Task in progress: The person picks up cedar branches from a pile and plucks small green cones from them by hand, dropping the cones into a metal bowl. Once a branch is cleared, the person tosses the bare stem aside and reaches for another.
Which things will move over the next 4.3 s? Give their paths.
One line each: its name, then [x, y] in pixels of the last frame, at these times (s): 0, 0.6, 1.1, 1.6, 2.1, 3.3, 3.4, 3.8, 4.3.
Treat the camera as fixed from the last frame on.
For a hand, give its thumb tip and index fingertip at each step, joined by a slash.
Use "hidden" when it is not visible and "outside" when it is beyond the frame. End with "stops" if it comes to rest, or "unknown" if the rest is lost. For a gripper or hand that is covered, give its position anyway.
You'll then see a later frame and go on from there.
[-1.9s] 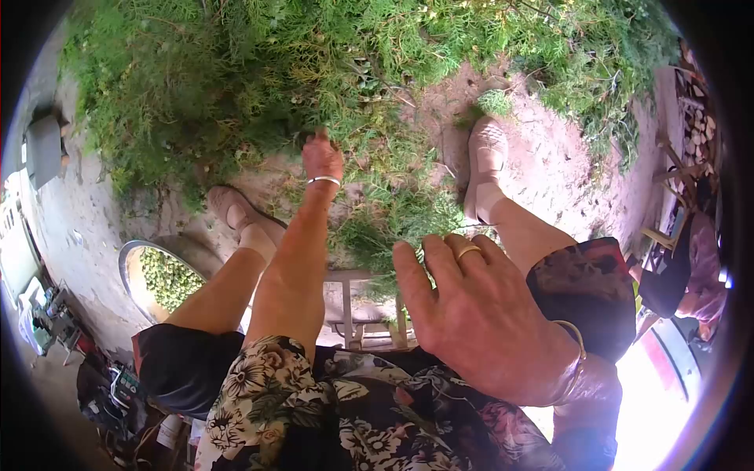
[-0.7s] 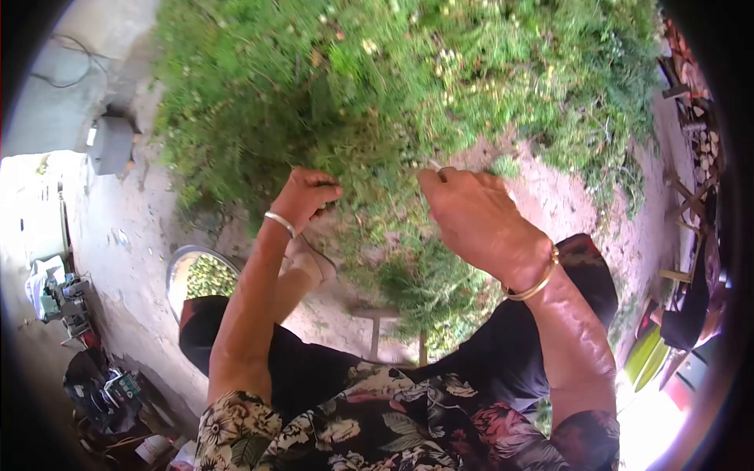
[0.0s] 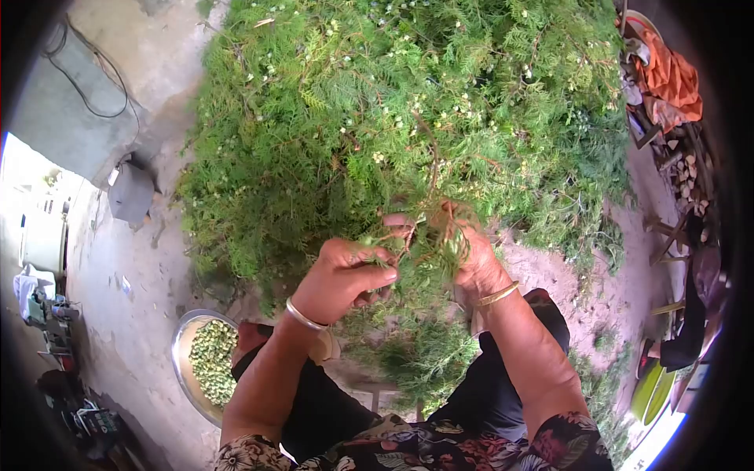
cedar branch with brown stem: [426, 224] [440, 216] [431, 226] [418, 235] [422, 247] [454, 227] [449, 228] [437, 232] [453, 232]
handful of small green cones: hidden hidden [359, 267] [359, 265] [336, 256] [351, 265] [356, 266] [347, 264] [337, 261]
left hand: [390, 275]/[389, 273] [395, 275]/[389, 267] [373, 231]/[375, 242] [371, 232]/[373, 244] [338, 220]/[352, 233] [362, 232]/[366, 232] [369, 231]/[372, 235] [377, 235]/[380, 241] [345, 230]/[353, 229]
right hand: [430, 212]/[406, 207] [423, 198]/[415, 214] [419, 214]/[413, 226] [403, 232]/[401, 241] [409, 254]/[407, 265] [444, 205]/[442, 211] [441, 207]/[439, 216] [424, 224]/[419, 234] [445, 222]/[437, 225]

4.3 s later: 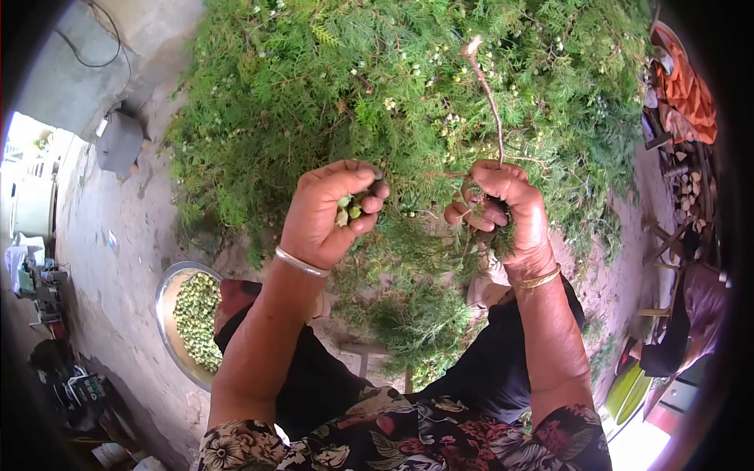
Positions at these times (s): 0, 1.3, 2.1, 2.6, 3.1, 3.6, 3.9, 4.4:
cedar branch with brown stem: [490, 188] [457, 196] [467, 198] [467, 190] [446, 199] [432, 195] [429, 195] [461, 183]
handful of small green cones: [349, 210] [369, 212] [370, 221] [371, 228] [373, 230] [375, 231] [376, 232] [339, 205]
left hand: [362, 173]/[371, 172] [394, 174]/[393, 171] [420, 231]/[417, 232] [392, 188]/[401, 192] [414, 214]/[417, 200] [401, 210]/[402, 200] [402, 200]/[402, 189] [335, 151]/[358, 167]
right hand: [482, 175]/[472, 178] [442, 189]/[441, 211] [458, 173]/[457, 188] [468, 153]/[430, 152] [443, 172]/[410, 167] [422, 199]/[428, 213] [421, 196]/[415, 203] [451, 163]/[443, 173]

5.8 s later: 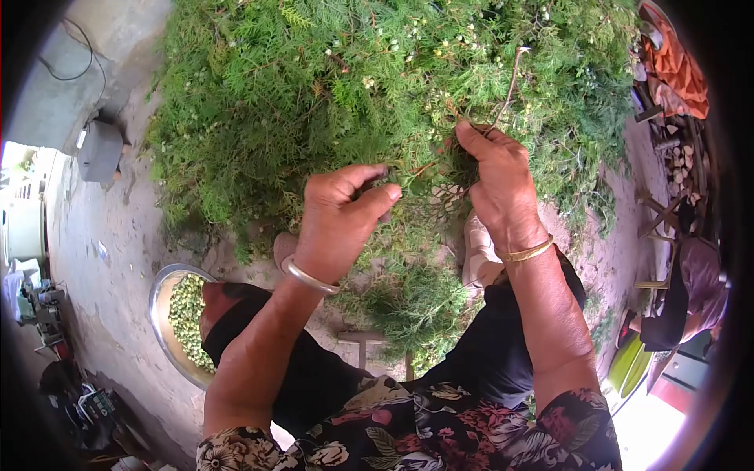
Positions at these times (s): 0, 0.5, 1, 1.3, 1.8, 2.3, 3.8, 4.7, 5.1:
cedar branch with brown stem: [464, 155] [455, 161] [477, 156] [462, 163] [456, 164] [468, 149] [451, 161] [456, 160] [450, 170]
handful of small green cones: [361, 212] [363, 213] [365, 214] [385, 187] [381, 206] [377, 229] [370, 212] [405, 236] [425, 233]
left hand: [393, 186]/[393, 181] [375, 185]/[372, 182] [371, 172]/[384, 176] [410, 186]/[402, 178] [404, 188]/[399, 185] [395, 196]/[402, 189] [375, 177]/[382, 184] [425, 206]/[432, 205] [439, 212]/[448, 200]
right hand: [465, 122]/[458, 126] [445, 138]/[436, 142] [482, 124]/[480, 126] [463, 131]/[460, 133] [454, 138]/[447, 140] [487, 117]/[472, 116] [460, 123]/[447, 123] [475, 118]/[461, 121] [462, 130]/[452, 132]

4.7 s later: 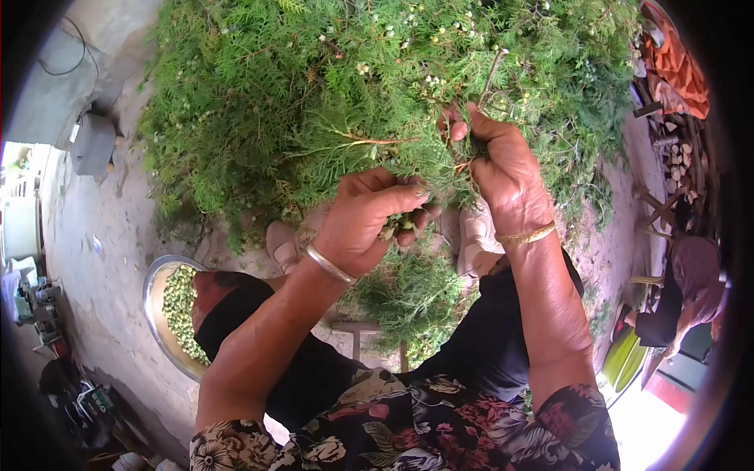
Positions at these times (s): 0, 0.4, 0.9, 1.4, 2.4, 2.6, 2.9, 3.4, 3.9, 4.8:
cedar branch with brown stem: [452, 146] [446, 156] [441, 154] [456, 135] [445, 152] [443, 154] [440, 156] [500, 120] [483, 158] [456, 162]
handful of small green cones: [398, 224] [419, 221] [420, 220] [405, 226] [420, 225] [422, 229] [419, 222] [426, 236] [386, 193] [388, 197]
left hand: [419, 192]/[427, 192] [434, 199]/[444, 187] [440, 185]/[440, 176] [420, 190]/[434, 193] [436, 192]/[444, 179] [439, 193]/[448, 192] [437, 180]/[443, 174] [431, 201]/[456, 216] [346, 133]/[415, 156] [349, 137]/[402, 165]
right hand: [472, 103]/[458, 106] [459, 115]/[448, 117] [450, 121]/[440, 121] [478, 103]/[465, 102] [462, 111]/[450, 111] [457, 114]/[447, 113] [451, 120]/[443, 119] [519, 94]/[513, 93] [429, 146]/[434, 144] [416, 156]/[414, 156]

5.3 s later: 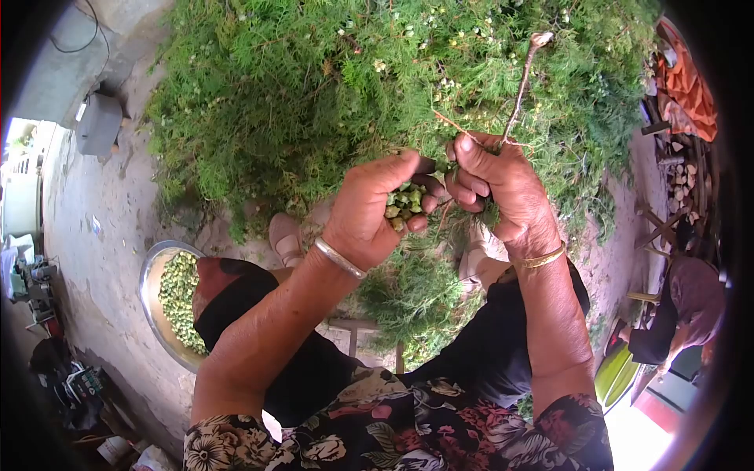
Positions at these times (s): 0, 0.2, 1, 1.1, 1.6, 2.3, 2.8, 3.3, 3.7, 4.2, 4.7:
cedar branch with brown stem: [485, 165] [480, 169] [475, 220] [478, 243] [478, 439] [374, 455] [441, 395] [385, 422] [363, 354] [374, 276] hidden
handful of small green cones: [404, 204] [408, 213] [239, 283] [178, 326] hidden hidden hidden hidden hidden hidden hidden
left hand: [404, 150]/[433, 165] [426, 173]/[436, 171] [179, 221]/[242, 237] [137, 282]/[159, 297] [154, 363]/[135, 354] [298, 450]/[298, 438] [188, 375]/[161, 354] [353, 422]/[346, 402] [331, 382]/[346, 377] [326, 319]/[343, 323] [413, 327]/[421, 311]
right hand: [458, 134]/[458, 162] [451, 143]/[454, 170] [441, 192]/[441, 209] [437, 209]/[438, 230] [638, 387]/[553, 446] [455, 412]/[412, 446] [571, 367]/[526, 405] [461, 432]/[402, 417] [479, 364]/[466, 339] [533, 315]/[516, 304] [496, 203]/[496, 199]

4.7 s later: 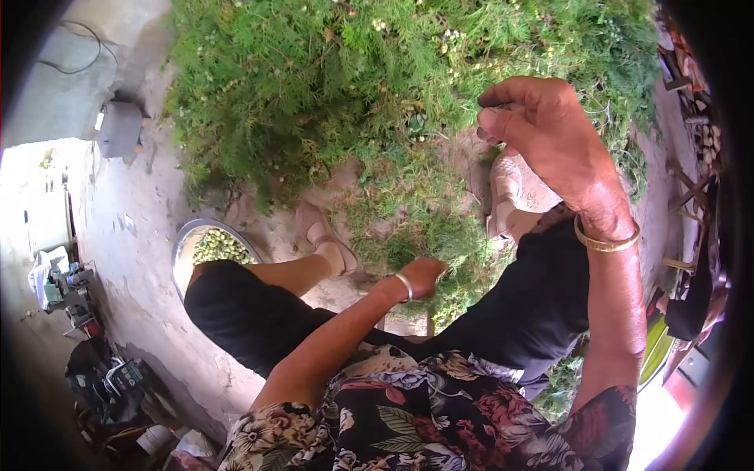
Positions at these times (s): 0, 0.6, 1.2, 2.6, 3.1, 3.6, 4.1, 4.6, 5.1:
small cedar sprig with cones: hidden hidden [396, 202] hidden [414, 164] [444, 137] [404, 145] [447, 138] hidden
left hand: [439, 284]/[447, 268] [365, 179]/[361, 173] [396, 190]/[397, 193] [392, 167]/[387, 165] [408, 152]/[413, 145] [431, 129]/[440, 124] [373, 131]/[385, 128] [322, 152]/[325, 140] [170, 282]/[161, 283]
right hand: [489, 116]/[494, 118] [452, 115]/[473, 105] [461, 117]/[463, 110] [478, 131]/[482, 120] [459, 144]/[455, 117] [457, 147]/[465, 139] [432, 163]/[436, 141] [474, 147]/[475, 146] [471, 195]/[477, 182]

